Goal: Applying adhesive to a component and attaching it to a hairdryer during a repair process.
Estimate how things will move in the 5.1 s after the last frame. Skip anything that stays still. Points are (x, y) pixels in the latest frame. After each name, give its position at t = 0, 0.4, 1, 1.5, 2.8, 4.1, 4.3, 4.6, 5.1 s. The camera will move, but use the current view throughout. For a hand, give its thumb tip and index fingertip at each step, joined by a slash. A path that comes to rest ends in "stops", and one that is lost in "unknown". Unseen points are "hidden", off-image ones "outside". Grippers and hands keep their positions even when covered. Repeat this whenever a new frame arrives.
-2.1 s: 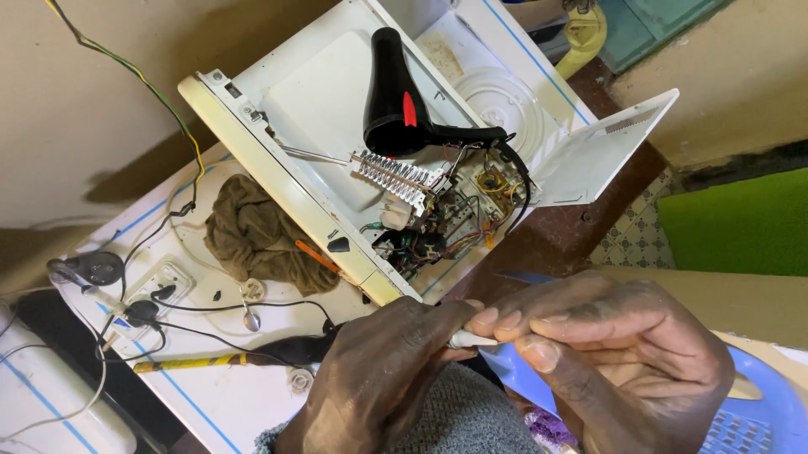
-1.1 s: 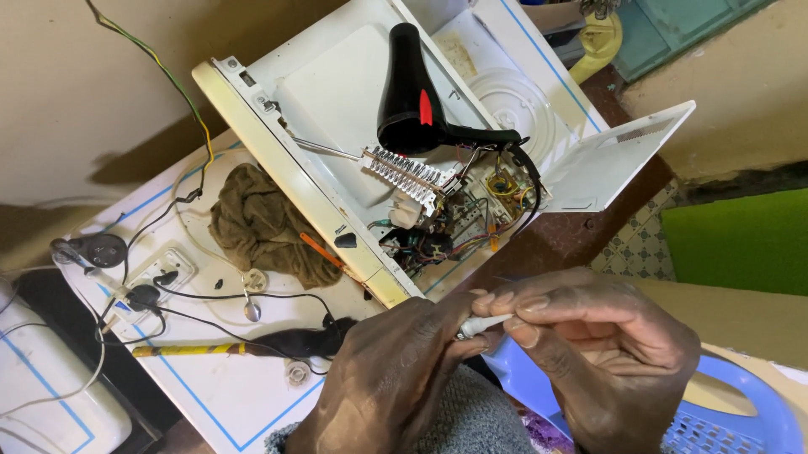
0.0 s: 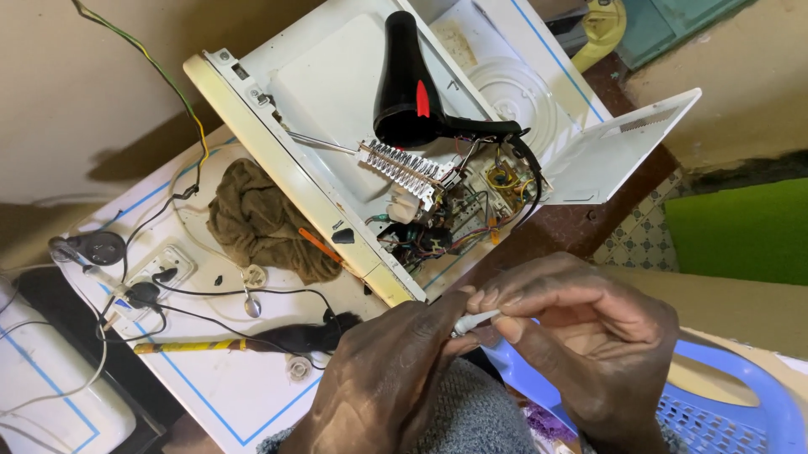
small super glue tube with orange label: (462, 325) (432, 289) (259, 267) (249, 275) (385, 296) (446, 298) (439, 300) stops
thin metal pin: hidden (547, 265) (509, 287) (504, 290) hidden hidden hidden hidden hidden
small black plastic fragment: (342, 236) (342, 236) (342, 236) (342, 236) (342, 236) (394, 287) (394, 289) (396, 289) (386, 299)
left hand: (458, 351)/(466, 290) (415, 327)/(439, 258) (243, 286)/(246, 288) (233, 289)/(237, 295) (381, 326)/(367, 313) (376, 287)/(375, 300) (374, 286)/(376, 300) (373, 288)/(382, 298) (366, 288)/(365, 304)
right hand: (497, 327)/(506, 312) (570, 269)/(571, 262) (526, 290)/(524, 287) (521, 293)/(518, 289) (390, 305)/(387, 299) (456, 306)/(464, 302) (447, 305)/(458, 311) (436, 308)/(451, 316) (441, 313)/(459, 320)

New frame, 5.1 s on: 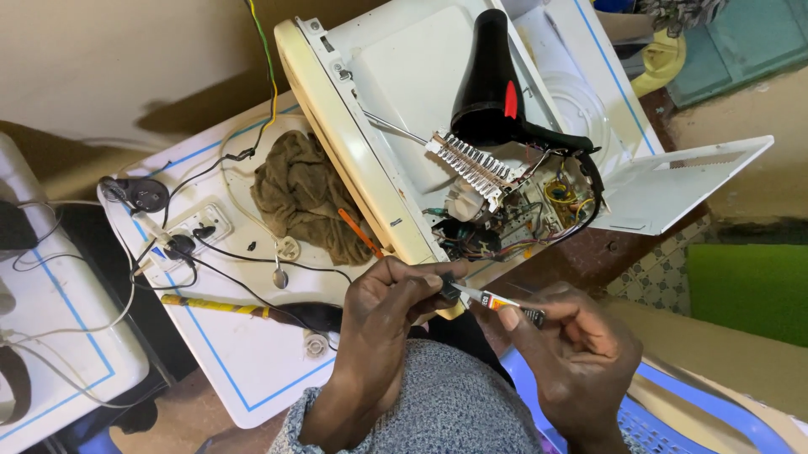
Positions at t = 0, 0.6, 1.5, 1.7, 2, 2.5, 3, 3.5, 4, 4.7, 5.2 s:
small super glue tube with orange label: (500, 303) (519, 292) (506, 282) (508, 287) (507, 283) (509, 291) (514, 299) (519, 312) (522, 327) (522, 320) (521, 320)
small black plastic fragment: (448, 290) (430, 279) (450, 285) (452, 284) (454, 285) (458, 297) (459, 300) (462, 301) (463, 301) (465, 307) (466, 307)
left hand: (434, 276)/(432, 292) (425, 269)/(411, 274) (460, 308)/(457, 260) (459, 306)/(457, 261) (458, 306)/(456, 262) (460, 317)/(458, 273) (464, 321)/(461, 278) (467, 324)/(463, 280) (467, 329)/(463, 279) stops
right hand: (504, 313)/(522, 323) (534, 298)/(538, 301) (519, 289)/(519, 282) (518, 294)/(521, 291) (521, 289)/(525, 285) (521, 301)/(528, 297) (525, 305)/(528, 301) (529, 314)/(535, 311) (530, 333)/(539, 325) (533, 324)/(544, 319) (533, 323)/(546, 323)

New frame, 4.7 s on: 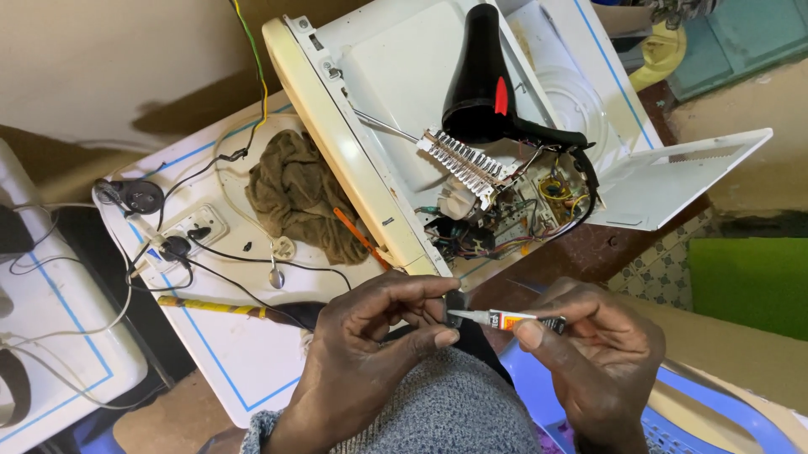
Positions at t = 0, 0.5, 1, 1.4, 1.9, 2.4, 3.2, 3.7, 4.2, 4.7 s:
small super glue tube with orange label: (510, 320) (509, 320) (515, 316) (523, 314) (528, 317) (523, 338) (522, 342) (522, 341) (530, 339) (536, 338)
right hand: (521, 325)/(532, 320) (520, 324)/(534, 323) (524, 320)/(539, 317) (535, 317)/(546, 317) (540, 319)/(555, 323) (535, 332)/(544, 335) (534, 341)/(544, 340) (537, 336)/(542, 332) (543, 335)/(550, 334) (548, 334)/(558, 337)

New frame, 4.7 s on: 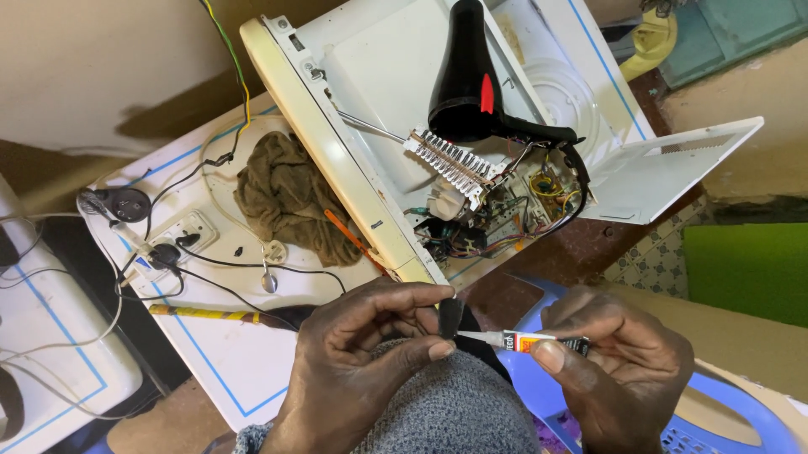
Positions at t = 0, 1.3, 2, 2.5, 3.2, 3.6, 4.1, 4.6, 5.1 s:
small super glue tube with orange label: (526, 342) (540, 323) (534, 328) (523, 347) (555, 293) (496, 270) (481, 266) (487, 253) (435, 255)
small black plastic fragment: (449, 317) (460, 321) (469, 327) (463, 323) (386, 250) (386, 248) (382, 243) stops
left hand: (451, 345)/(448, 291) (459, 347)/(457, 296) (470, 353)/(472, 305) (461, 350)/(462, 296) (388, 268)/(376, 235) (390, 264)/(371, 230) (387, 259)/(377, 252) (387, 258)/(376, 247) (391, 254)/(382, 261)
right hand: (539, 338)/(549, 341) (552, 321)/(564, 327) (549, 329)/(558, 328) (539, 346)/(545, 344) (583, 307)/(572, 296) (518, 278)/(507, 278) (498, 273)/(485, 284) (494, 267)/(492, 264) (447, 269)/(449, 265)

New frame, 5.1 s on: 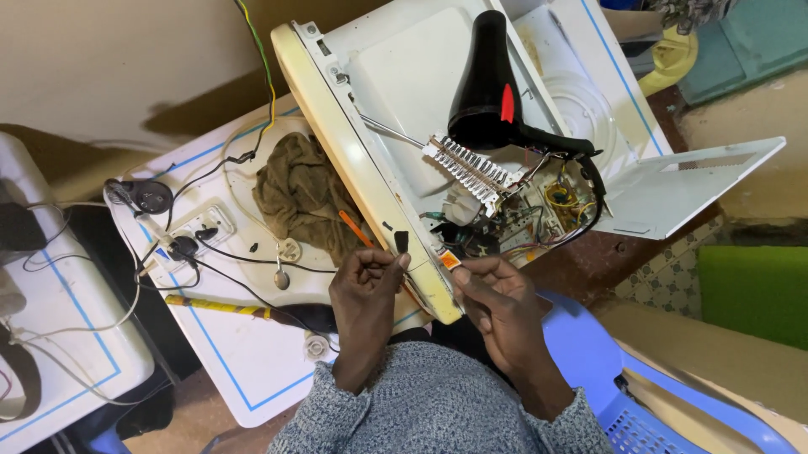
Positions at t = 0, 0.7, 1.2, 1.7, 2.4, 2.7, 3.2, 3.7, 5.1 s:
small super glue tube with orange label: (448, 260) (430, 261) (421, 270) (393, 284) (417, 307) (433, 345) (466, 386) (470, 385) (309, 292)
small black plastic fragment: (401, 241) (414, 251) (405, 251) (373, 265) (403, 282) (423, 314) (466, 348) (477, 331) (522, 316)
left hand: (405, 256)/(396, 263) (423, 270)/(419, 262) (413, 269)/(412, 275) (383, 285)/(381, 290) (408, 308)/(408, 307) (422, 344)/(422, 341) (452, 377)/(444, 370) (460, 380)/(469, 371) (291, 298)/(295, 269)
right hand: (459, 275)/(462, 271) (428, 279)/(432, 280) (473, 289)/(456, 270) (438, 312)/(426, 295) (378, 319)/(374, 315) (415, 349)/(412, 338) (486, 346)/(448, 315) (484, 334)/(463, 314) (527, 335)/(525, 299)

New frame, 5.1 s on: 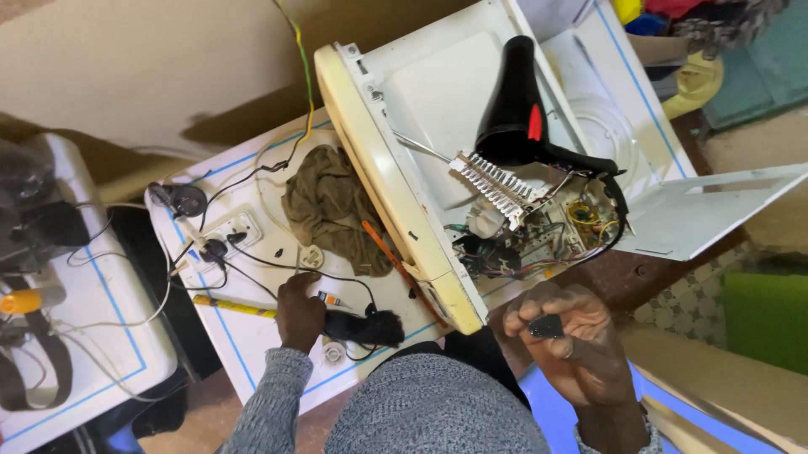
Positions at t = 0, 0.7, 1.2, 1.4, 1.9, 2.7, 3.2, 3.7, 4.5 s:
small super glue tube with orange label: (330, 299) hidden hidden hidden (357, 271) stops
small black plastic fragment: (545, 327) (625, 304) (713, 231) (746, 195) (695, 83) (669, 47) (625, 88) (601, 100) (561, 93)
black and red hair dryer: (516, 122) (516, 122) (551, 111) (544, 121) (532, 102) (550, 75) (533, 96) (530, 104) (527, 102)
left hand: (313, 303)/(318, 276) (509, 95)/(499, 86) (596, 97)/(551, 54) (573, 122)/(553, 69) (554, 122)/(530, 57) (587, 96)/(558, 22) (578, 102)/(526, 60) (578, 112)/(521, 67) (584, 115)/(530, 63)
right hand: (551, 345)/(549, 310) (634, 322)/(628, 290) (723, 244)/(711, 215) (755, 214)/(751, 179) (707, 104)/(701, 64) (681, 53)/(662, 31) (645, 87)/(615, 70) (631, 99)/(591, 78) (562, 109)/(571, 75)

